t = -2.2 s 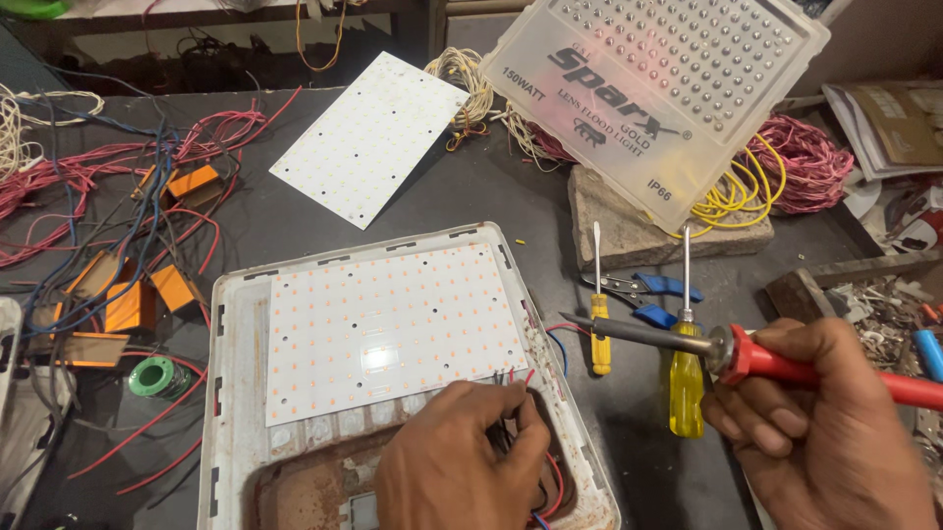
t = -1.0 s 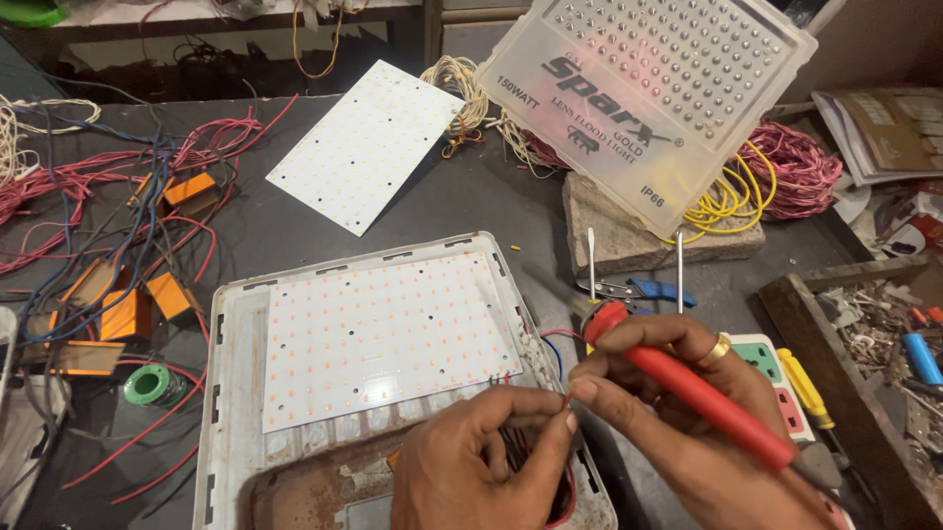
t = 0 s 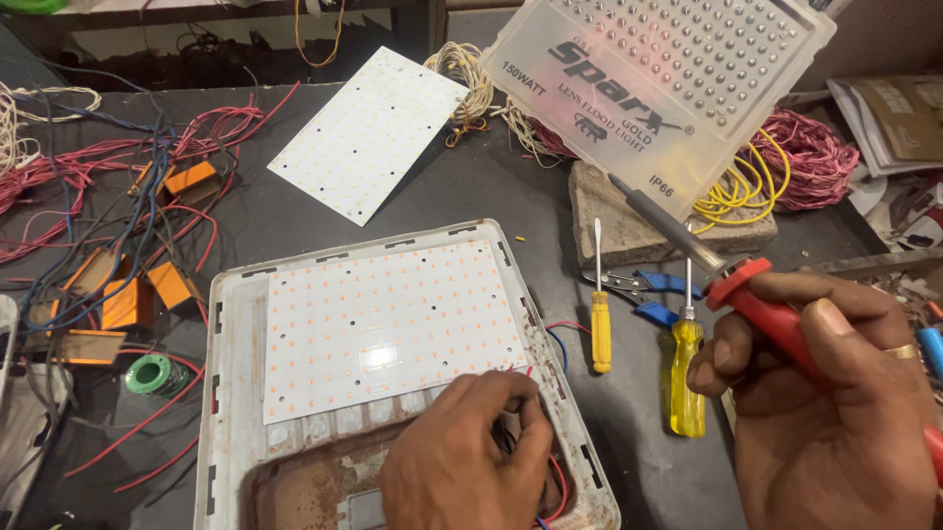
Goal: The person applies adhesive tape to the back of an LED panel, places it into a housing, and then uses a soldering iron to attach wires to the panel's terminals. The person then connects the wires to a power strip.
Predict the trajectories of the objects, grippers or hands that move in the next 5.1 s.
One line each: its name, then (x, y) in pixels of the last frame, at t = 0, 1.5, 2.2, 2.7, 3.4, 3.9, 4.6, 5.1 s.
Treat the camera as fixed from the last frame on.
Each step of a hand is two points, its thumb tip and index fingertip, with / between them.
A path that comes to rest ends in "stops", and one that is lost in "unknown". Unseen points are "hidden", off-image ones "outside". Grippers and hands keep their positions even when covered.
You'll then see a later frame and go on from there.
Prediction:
red-handled soldering iron: (759, 302) (767, 304) (740, 360) (707, 372) (692, 379) stops
short red lead wire: (557, 465) (562, 452) (548, 451) stops
left hand: (533, 409)/(526, 388) (529, 438)/(543, 394) (518, 453)/(529, 401) (514, 429)/(526, 396) stops
right hand: (841, 316)/(787, 301) (854, 324)/(802, 305) (808, 358)/(775, 352) (745, 357)/(709, 355) (724, 361)/(693, 364) (717, 364)/(696, 369) stops

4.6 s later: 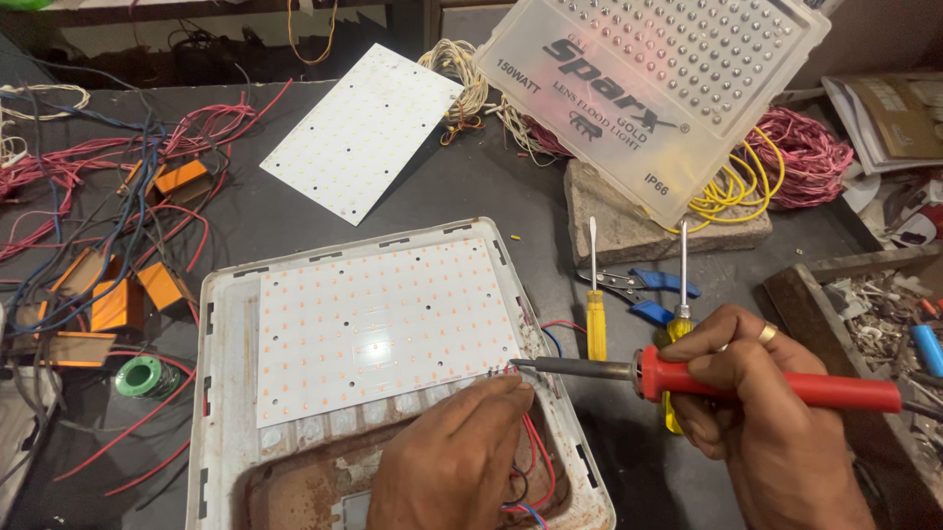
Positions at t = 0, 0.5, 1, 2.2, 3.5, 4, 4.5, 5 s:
red-handled soldering iron: (687, 378) (683, 381) (683, 386) (844, 333) outside outside stops
short red lead wire: (541, 445) (539, 446) (542, 448) (560, 454) (550, 451) stops
white floodlight housing: (389, 420) (389, 420) (389, 420) (389, 420) (389, 420) (408, 428) (408, 415) (363, 425)
left hand: (514, 420)/(521, 395) (512, 422)/(519, 397) (511, 424)/(518, 396) (522, 440)/(525, 408) (267, 385)/(255, 365) (222, 418)/(187, 378) (216, 428)/(209, 367) (272, 430)/(240, 386)
right hand: (713, 366)/(692, 366) (707, 365)/(691, 367) (701, 370)/(688, 371) (932, 340)/(841, 336) outside/(919, 370) (570, 379)/(580, 358) (560, 367)/(569, 353) (530, 376)/(527, 342)

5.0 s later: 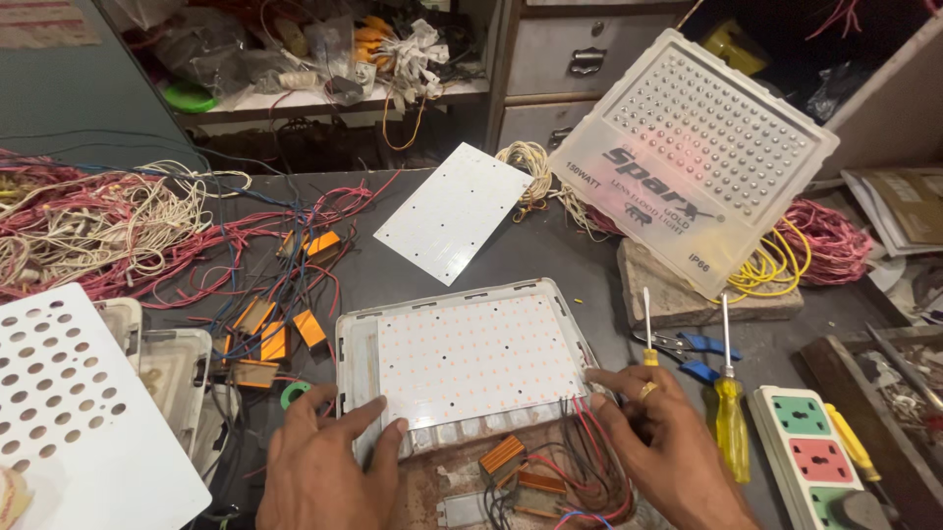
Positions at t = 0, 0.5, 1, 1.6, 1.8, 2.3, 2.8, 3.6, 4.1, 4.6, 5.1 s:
red and blue twisted wire: (584, 518) (584, 518) (584, 518) (584, 518) outside outside outside (672, 484) (713, 501) (796, 459) (927, 471)
worn pink toothbrush: hidden hidden hidden outside outside (777, 413) stops
left hand: (403, 431)/(378, 397) (402, 438)/(377, 410) (413, 400)/(380, 402) (445, 382)/(416, 402) (499, 413)/(469, 425) (545, 423)/(514, 442) (644, 498)/(675, 495) (673, 521)/outside (676, 496)/(703, 448) (616, 437)/(611, 411) (801, 385)/(765, 357)
right hand: (598, 401)/(593, 375) (601, 405)/(593, 381) (692, 429)/(693, 439) outside outside (877, 490)/(851, 471) (754, 523)/(747, 475) (677, 436)/(663, 419) (651, 469)/(640, 426) (869, 449)/(853, 430) (940, 439)/(922, 417)

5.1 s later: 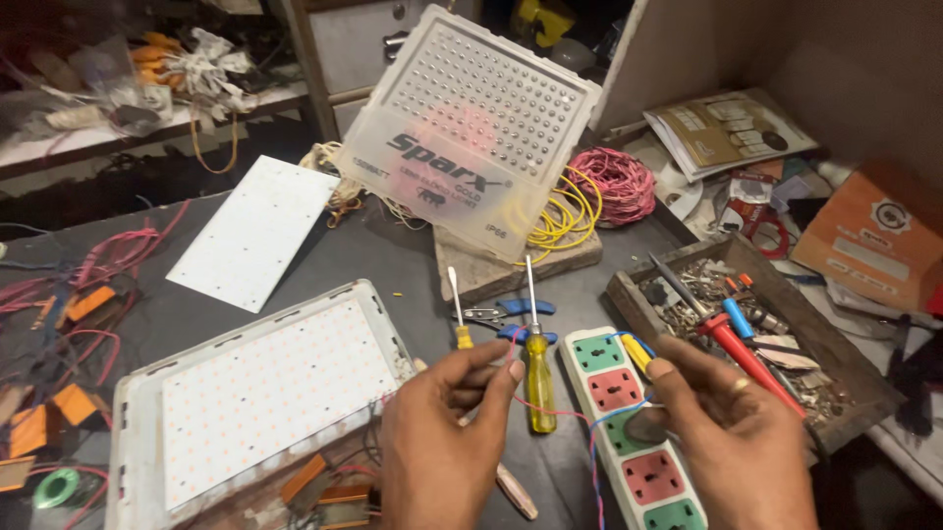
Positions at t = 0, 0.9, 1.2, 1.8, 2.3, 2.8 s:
red and blue twisted wire: (592, 427) (605, 429) (606, 430) (604, 433) (599, 448) (597, 455)
left hand: (518, 364)/(500, 341) (560, 360)/(558, 348) (560, 363)/(559, 351) (545, 360)/(553, 358) (567, 364)/(575, 360) (575, 359)/(575, 364)
right hand: (660, 373)/(657, 353) (665, 368)/(662, 372) (661, 372)/(659, 370) (655, 370)/(653, 365) (649, 366)/(649, 372) (647, 368)/(644, 372)

